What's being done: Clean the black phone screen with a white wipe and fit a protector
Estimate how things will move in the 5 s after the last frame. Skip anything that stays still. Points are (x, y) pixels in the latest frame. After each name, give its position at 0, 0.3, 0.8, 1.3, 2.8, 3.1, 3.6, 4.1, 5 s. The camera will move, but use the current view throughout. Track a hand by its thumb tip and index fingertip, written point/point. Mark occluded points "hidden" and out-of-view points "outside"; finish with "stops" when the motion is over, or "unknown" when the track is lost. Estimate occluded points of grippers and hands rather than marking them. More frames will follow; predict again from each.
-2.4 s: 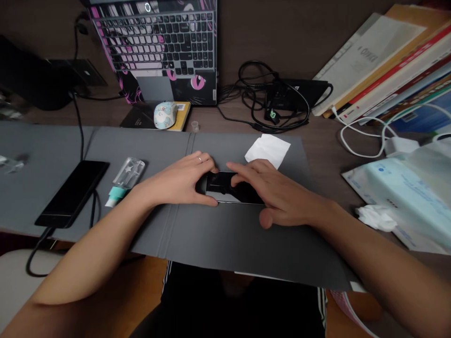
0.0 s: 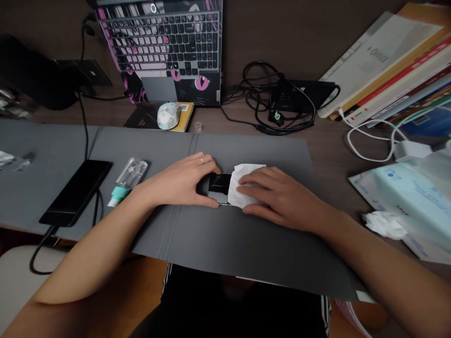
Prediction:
white wipe: (246, 185) (240, 184) (235, 190) (237, 186) (245, 190) (242, 190) (242, 188) (249, 188) (268, 150)
black phone with silver edge: (238, 190) (238, 189) (239, 190) (240, 189) (243, 191) (243, 192) (243, 191) (242, 191) (252, 156)
left hand: (220, 204)/(221, 176) (220, 205)/(220, 176) (221, 206)/(220, 177) (223, 210)/(224, 178) (226, 212)/(225, 181) (225, 211)/(225, 181) (225, 210)/(226, 181) (225, 213)/(225, 181) (235, 171)/(239, 148)
right hand: (244, 216)/(236, 195) (239, 224)/(229, 193) (238, 229)/(226, 197) (241, 232)/(227, 195) (243, 205)/(239, 197) (243, 200)/(240, 196) (242, 198)/(240, 196) (242, 212)/(244, 199) (265, 169)/(257, 158)

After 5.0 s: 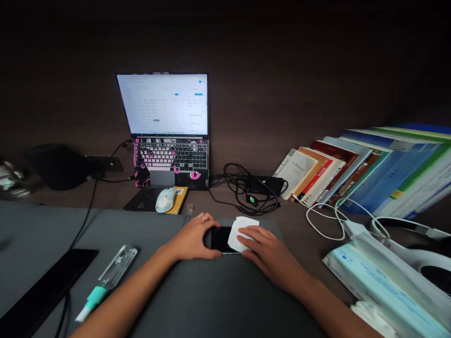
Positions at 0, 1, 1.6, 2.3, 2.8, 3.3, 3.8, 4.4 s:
white wipe: (243, 235) (250, 238) (251, 238) (241, 237) (230, 237) (224, 243) (218, 235) (219, 239)
left hand: (218, 257)/(221, 231) (222, 257)/(222, 230) (222, 256)/(222, 230) (223, 257)/(222, 230) (223, 260)/(223, 221) (222, 248)/(226, 226) (213, 239)/(222, 224) (217, 245)/(225, 245)
right hand: (244, 254)/(236, 242) (251, 248)/(244, 245) (248, 250)/(243, 243) (235, 269)/(231, 244) (226, 280)/(222, 241) (224, 295)/(218, 246) (233, 256)/(236, 229) (235, 261)/(238, 229)

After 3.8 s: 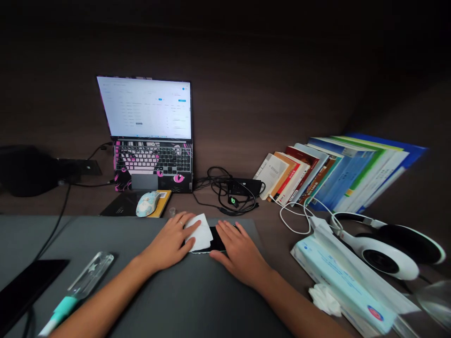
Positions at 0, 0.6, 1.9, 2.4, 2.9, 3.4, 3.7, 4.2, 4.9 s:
white wipe: (198, 233) (199, 237) (213, 239) (230, 245) (233, 240) stops
left hand: (192, 237)/(202, 223) (196, 243)/(204, 243) (209, 267)/(223, 244) (196, 251)/(208, 234) (201, 252)/(207, 232) stops
right hand: (211, 252)/(215, 227) (213, 257)/(217, 226) (213, 273)/(210, 232) (219, 248)/(227, 247) (224, 240)/(229, 241) (224, 240)/(229, 241) (223, 241)/(223, 225) stops

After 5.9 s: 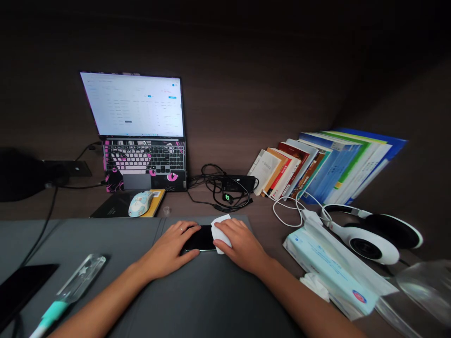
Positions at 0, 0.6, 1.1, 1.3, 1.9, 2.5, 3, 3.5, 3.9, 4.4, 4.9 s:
white wipe: (223, 234) (222, 236) (221, 235) (221, 234) (222, 236) (225, 238) (223, 236) (219, 239) (217, 241) (209, 246) (201, 244)
right hand: (215, 241)/(213, 226) (214, 243)/(212, 229) (214, 243)/(211, 229) (214, 243)/(211, 228) (214, 243)/(212, 229) (215, 242)/(217, 234) (216, 240)/(220, 239) (216, 242)/(216, 240) (213, 250)/(210, 242) (206, 272)/(202, 248) (204, 289)/(195, 246)

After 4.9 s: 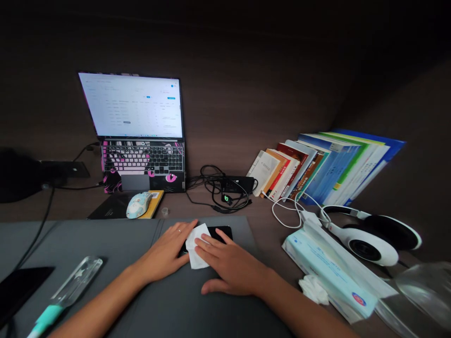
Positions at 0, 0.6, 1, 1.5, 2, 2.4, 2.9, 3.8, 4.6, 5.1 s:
white wipe: (199, 246) (200, 244) (200, 243) (199, 242) (206, 239) (209, 238) (197, 247) (207, 235) (212, 239) (219, 243)
left hand: (191, 250)/(198, 221) (193, 255)/(201, 226) (190, 245)/(200, 229) (191, 245)/(199, 229) (191, 239)/(199, 225) (193, 245)/(200, 225) (196, 257)/(200, 223) (196, 257)/(202, 225) (197, 260)/(203, 228) (194, 254)/(202, 228)
right hand: (202, 291)/(193, 247) (198, 292)/(195, 245) (199, 293)/(194, 246) (200, 288)/(195, 246) (200, 284)/(199, 238) (198, 283)/(202, 235) (190, 294)/(192, 243) (199, 276)/(201, 232) (198, 267)/(207, 232) (211, 252)/(215, 243)

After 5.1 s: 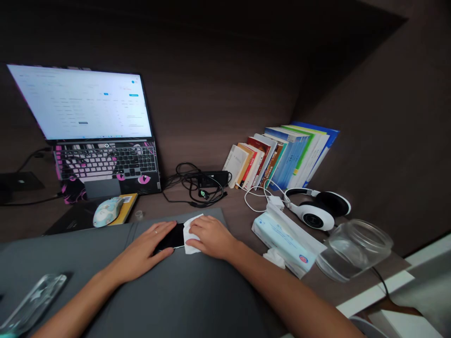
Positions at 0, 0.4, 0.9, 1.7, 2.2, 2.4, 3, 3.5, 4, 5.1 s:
white wipe: (195, 234) (196, 235) (202, 225) (198, 228) (196, 233) (197, 230) (199, 228) (194, 235) (188, 237) (193, 233)
right hand: (187, 243)/(191, 234) (191, 238)/(193, 234) (197, 227)/(199, 229) (194, 230)/(196, 232) (192, 236)/(193, 236) (192, 236)/(192, 235) (194, 236)/(192, 233) (192, 238)/(190, 236) (185, 263)/(179, 241) (188, 244)/(186, 235)

